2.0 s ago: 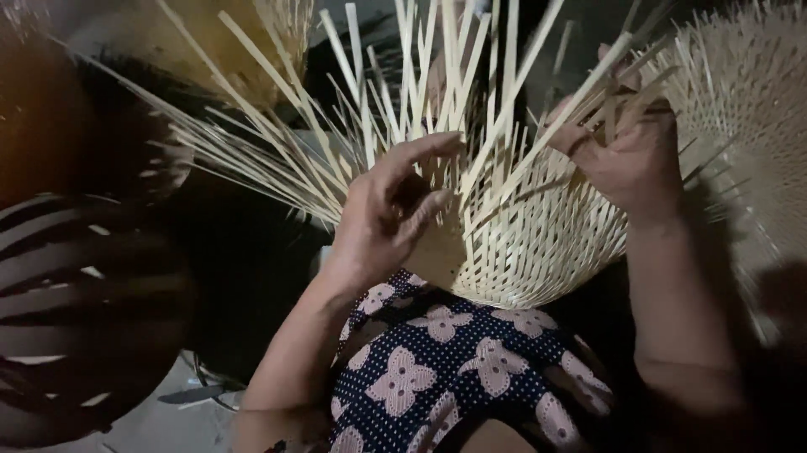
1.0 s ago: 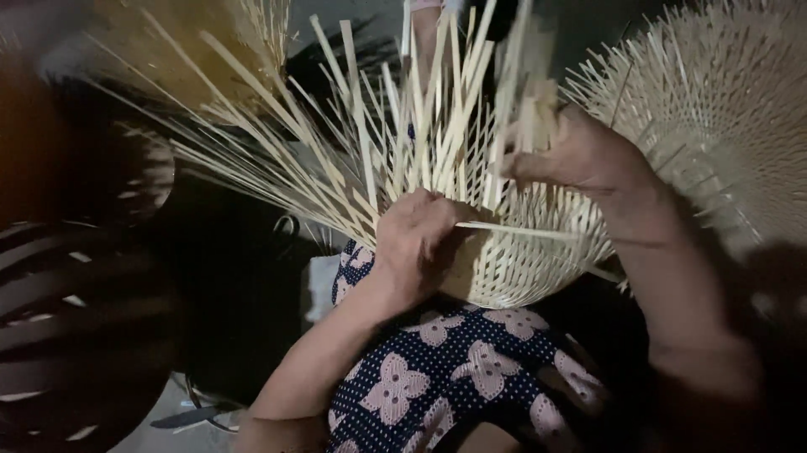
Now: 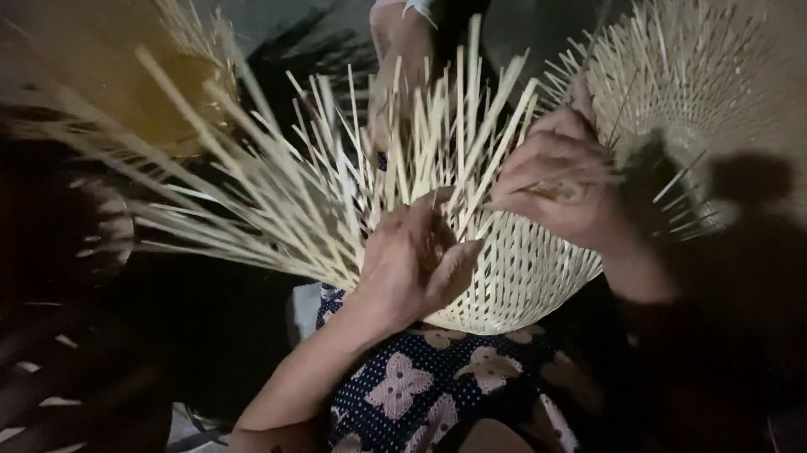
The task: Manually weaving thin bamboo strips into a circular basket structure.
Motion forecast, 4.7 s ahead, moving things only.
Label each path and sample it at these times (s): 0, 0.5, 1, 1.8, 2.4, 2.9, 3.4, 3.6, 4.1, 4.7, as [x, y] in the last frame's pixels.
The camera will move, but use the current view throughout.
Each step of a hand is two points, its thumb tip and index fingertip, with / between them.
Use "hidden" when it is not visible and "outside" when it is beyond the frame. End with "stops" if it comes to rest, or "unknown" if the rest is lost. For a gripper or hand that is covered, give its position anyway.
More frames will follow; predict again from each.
partly woven bamboo basket: [469, 239] [462, 246] [462, 248] [458, 249] [457, 248] [457, 250] [459, 249] [458, 250] [453, 237] [446, 240]
left hand: [464, 238]/[452, 215] [444, 242]/[442, 228] [465, 251]/[454, 254] [461, 240]/[451, 242] [446, 259]/[447, 259] [458, 263]/[457, 258] [446, 233]/[430, 246] [446, 250]/[436, 239] [418, 264]/[402, 244] [428, 248]/[419, 235]
right hand: [488, 207]/[505, 195] [486, 212]/[500, 195] [489, 234]/[490, 206] [500, 231]/[497, 212] [500, 179]/[518, 158] [488, 162]/[510, 167] [497, 193]/[497, 125] [478, 192]/[484, 156] [486, 172]/[495, 166] [495, 177]/[500, 146]

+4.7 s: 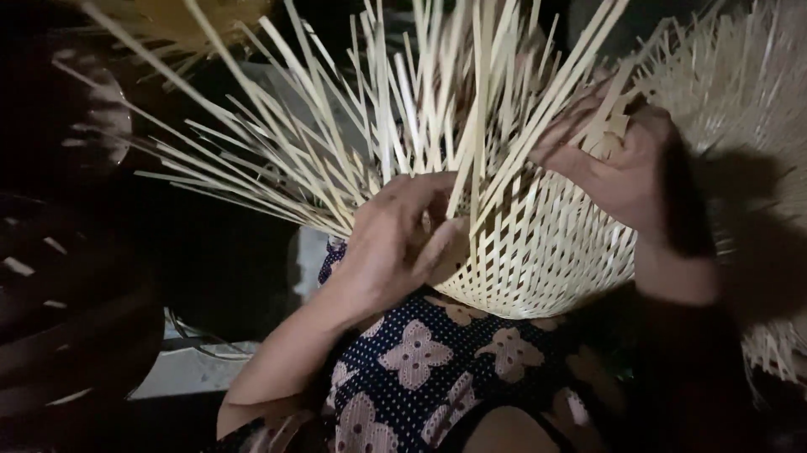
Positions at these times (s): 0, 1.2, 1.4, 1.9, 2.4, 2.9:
left hand: [466, 222]/[457, 207] [483, 223]/[473, 232] [485, 233]/[470, 252] [480, 237]/[467, 250] [486, 218]/[465, 214] [477, 206]/[468, 206]
right hand: [550, 157]/[563, 123] [517, 188]/[526, 166] [503, 213]/[504, 176] [496, 210]/[508, 171] [541, 208]/[539, 177] [529, 190]/[534, 151]

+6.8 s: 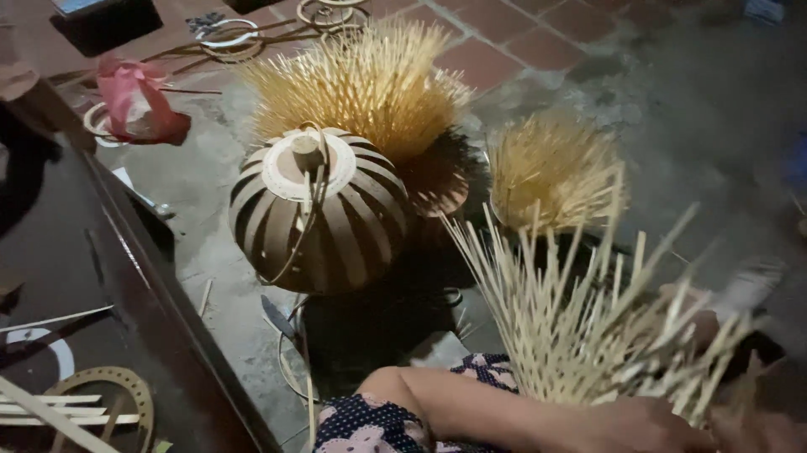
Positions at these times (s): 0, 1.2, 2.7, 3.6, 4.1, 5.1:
partly woven bamboo basket: [624, 377] [686, 408] [667, 413] [662, 412] [647, 413] [664, 414]
left hand: outside [684, 401]/[710, 393] [656, 411]/[648, 387] [664, 423]/[652, 410] [656, 425]/[662, 423] [657, 420]/[658, 403]
right hand: [722, 432]/[723, 441] [721, 369]/[736, 386] [737, 391]/[758, 373] [711, 399]/[719, 385] [653, 395]/[679, 377] [725, 365]/[759, 374]

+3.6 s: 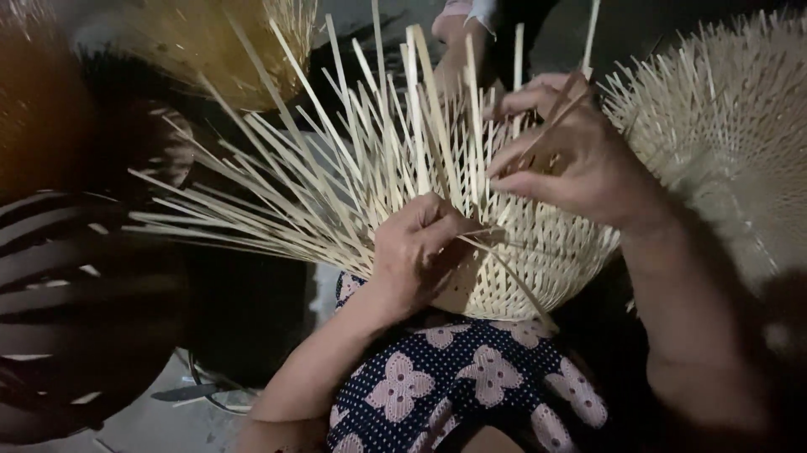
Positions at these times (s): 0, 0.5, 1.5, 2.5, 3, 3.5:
partly woven bamboo basket: [479, 233] [479, 235] [486, 228] [483, 245] [477, 233] [473, 171]
left hand: [487, 239]/[473, 236] [483, 245]/[483, 242] [481, 241]/[473, 226] [484, 235]/[485, 229] [476, 224]/[472, 217] [482, 238]/[482, 194]
right hand: [500, 193]/[503, 171] [479, 211]/[491, 175] [503, 145]/[532, 129] [511, 193]/[514, 179] [509, 153]/[536, 129] [541, 117]/[548, 106]

